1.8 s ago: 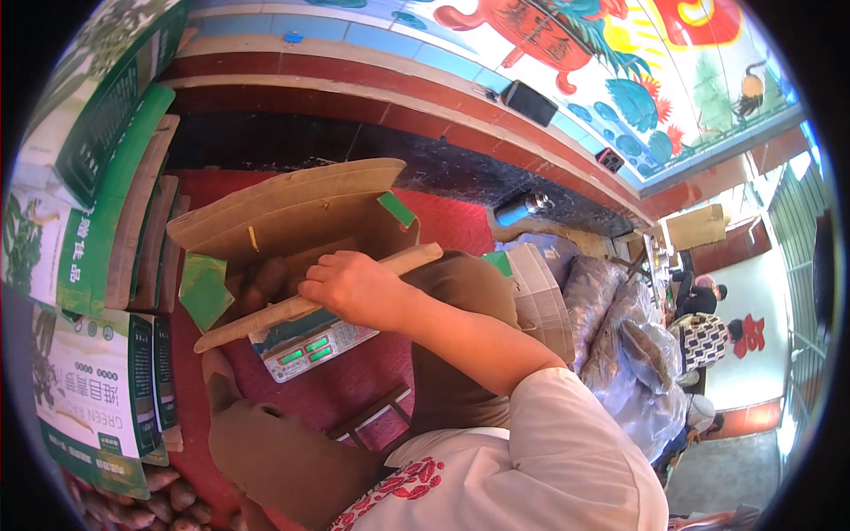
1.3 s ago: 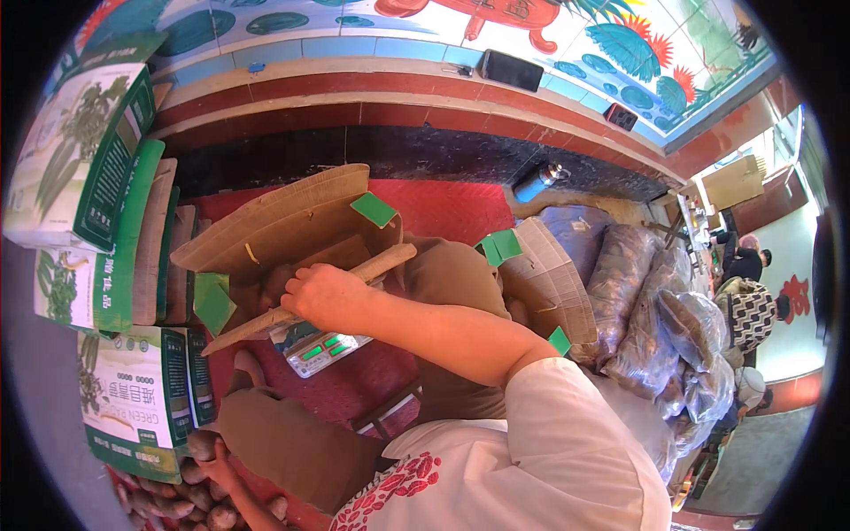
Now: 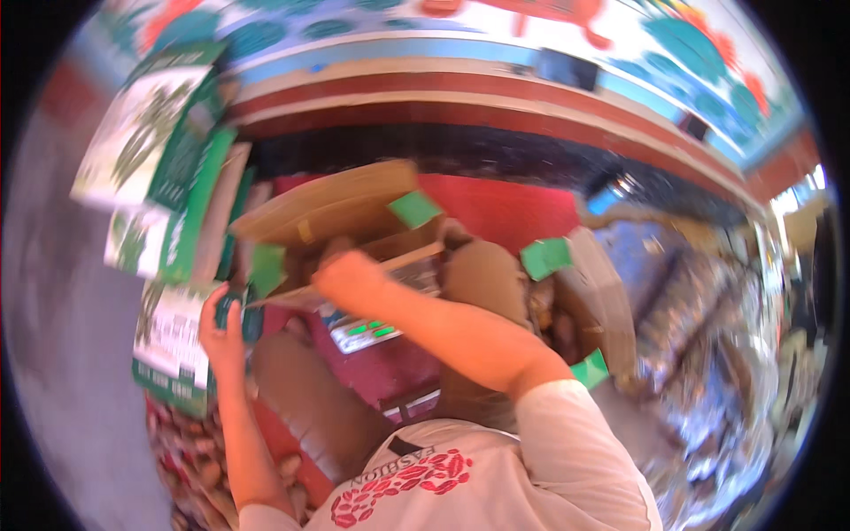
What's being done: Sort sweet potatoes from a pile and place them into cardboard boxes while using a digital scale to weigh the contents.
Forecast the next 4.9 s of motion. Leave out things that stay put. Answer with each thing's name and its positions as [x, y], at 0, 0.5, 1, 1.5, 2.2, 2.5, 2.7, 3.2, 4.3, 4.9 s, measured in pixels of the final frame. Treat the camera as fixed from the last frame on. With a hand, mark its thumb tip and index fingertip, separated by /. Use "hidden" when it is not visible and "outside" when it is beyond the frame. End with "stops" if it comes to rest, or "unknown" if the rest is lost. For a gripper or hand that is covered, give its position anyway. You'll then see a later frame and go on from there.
plump oval sweet potato: hidden [290, 468] [290, 468] [290, 468] [290, 468] [290, 468] [290, 468] [290, 468] [305, 465] [338, 462]
open green and white cardboard box: [339, 242] [354, 244] stops
left hand: [236, 306]/[227, 290] [298, 442]/[294, 442] [341, 464]/[341, 465] [349, 456]/[349, 455] [345, 473]/[344, 471] [349, 470]/[348, 469] [339, 475]/[333, 479] [333, 471]/[323, 477] [310, 463]/[300, 470] [344, 461]/[338, 464]
right hand: [341, 289]/[341, 286] [350, 274]/[350, 267] [408, 207]/[400, 184] [604, 247]/[613, 234] [562, 249]/[571, 239] [562, 238]/[573, 228] [524, 184]/[535, 161] [498, 150]/[504, 141] [522, 149]/[532, 148] [506, 149]/[515, 144]

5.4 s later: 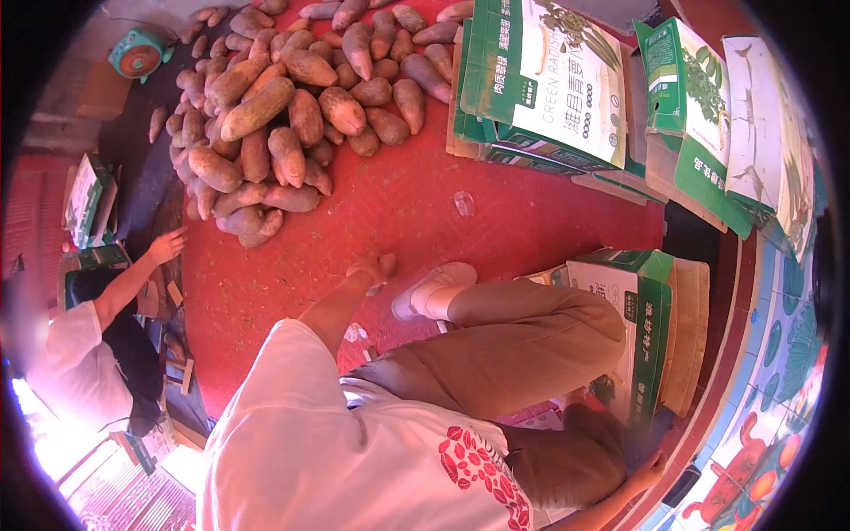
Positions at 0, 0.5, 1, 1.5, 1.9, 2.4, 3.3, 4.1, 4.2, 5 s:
plump oval sweet potato: [380, 271] [369, 278] [388, 236] [459, 204] [535, 185] [671, 268] [640, 323] stops
open green and white cardboard box: [636, 332] [636, 332] [636, 332] [638, 334] [637, 328] [637, 331] [639, 311] [638, 332] [635, 321] [638, 333]
left hand: [390, 276]/[379, 260] [388, 272]/[381, 274] [406, 240]/[391, 216] [489, 204]/[478, 189] [583, 188]/[564, 176] [706, 329]/[702, 288] [499, 175]/[506, 166] [377, 249]/[371, 236] [374, 249]/[368, 241] [358, 253]/[353, 248]
right hand: [662, 451]/[662, 452] [660, 449]/[661, 448] [658, 446]/[659, 444] [640, 433]/[648, 429] [643, 428]/[647, 425] [645, 423]/[646, 420] [643, 406]/[645, 405] [652, 412]/[660, 405] [655, 399]/[663, 390] [652, 370]/[657, 364]

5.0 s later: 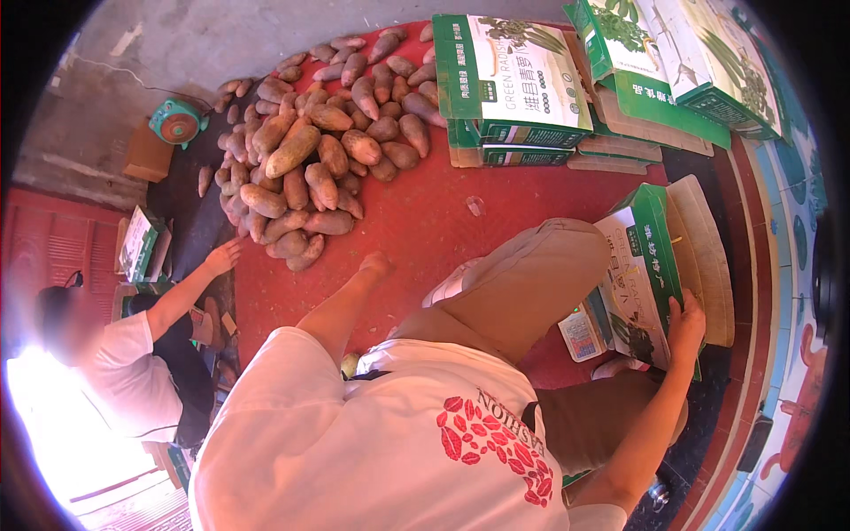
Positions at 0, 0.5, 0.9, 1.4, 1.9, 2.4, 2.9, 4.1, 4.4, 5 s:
long tapered sweet potato: hidden hidden hidden hidden hidden hidden [324, 218] [386, 213] [389, 204] [499, 127]
open green and white cardboard box: [657, 276] [652, 276] [653, 270] [639, 263] [661, 271] stops
left hand: [388, 268]/[383, 266] [389, 267]/[385, 263] [385, 265]/[380, 263] [361, 259]/[358, 254] [336, 208]/[326, 193] [311, 201]/[309, 172] [325, 231]/[319, 212] [392, 221]/[386, 206] [401, 221]/[394, 198] [487, 127]/[475, 99]
right hand: [675, 295]/[678, 288] [673, 306]/[675, 301] [677, 304]/[679, 299] [690, 285]/[691, 286] [740, 347]/[739, 348] [732, 383]/[725, 394] [728, 381]/[720, 391] [687, 459]/[684, 460] [658, 453]/[657, 456] [644, 420]/[642, 423]

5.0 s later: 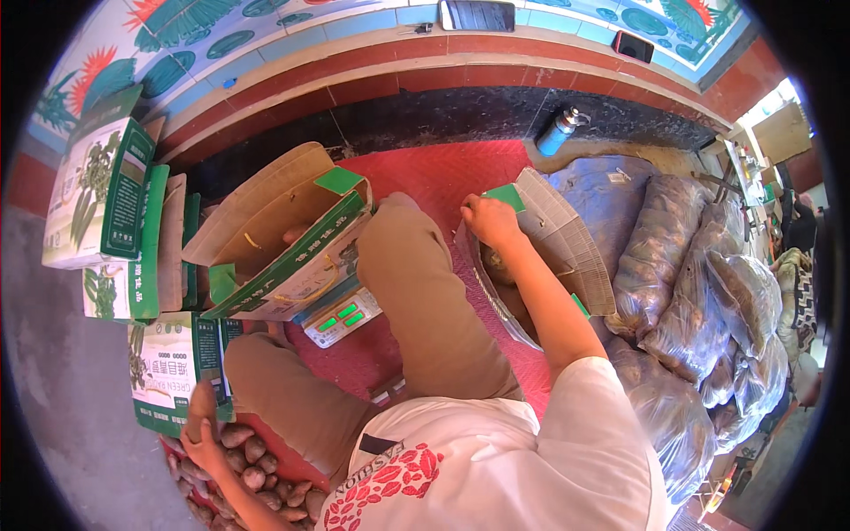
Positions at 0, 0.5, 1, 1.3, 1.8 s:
long tapered sweet potato: [202, 413] [193, 301] [237, 267] [267, 280] hidden
left hand: [204, 423]/[188, 425] [197, 322]/[169, 307] [250, 273]/[229, 248] [226, 291]/[213, 278] [277, 428]/[271, 429]
right hand: [463, 210]/[471, 207] [469, 224]/[475, 206] [472, 229]/[481, 212] [475, 222]/[478, 203] [442, 148]/[440, 138]

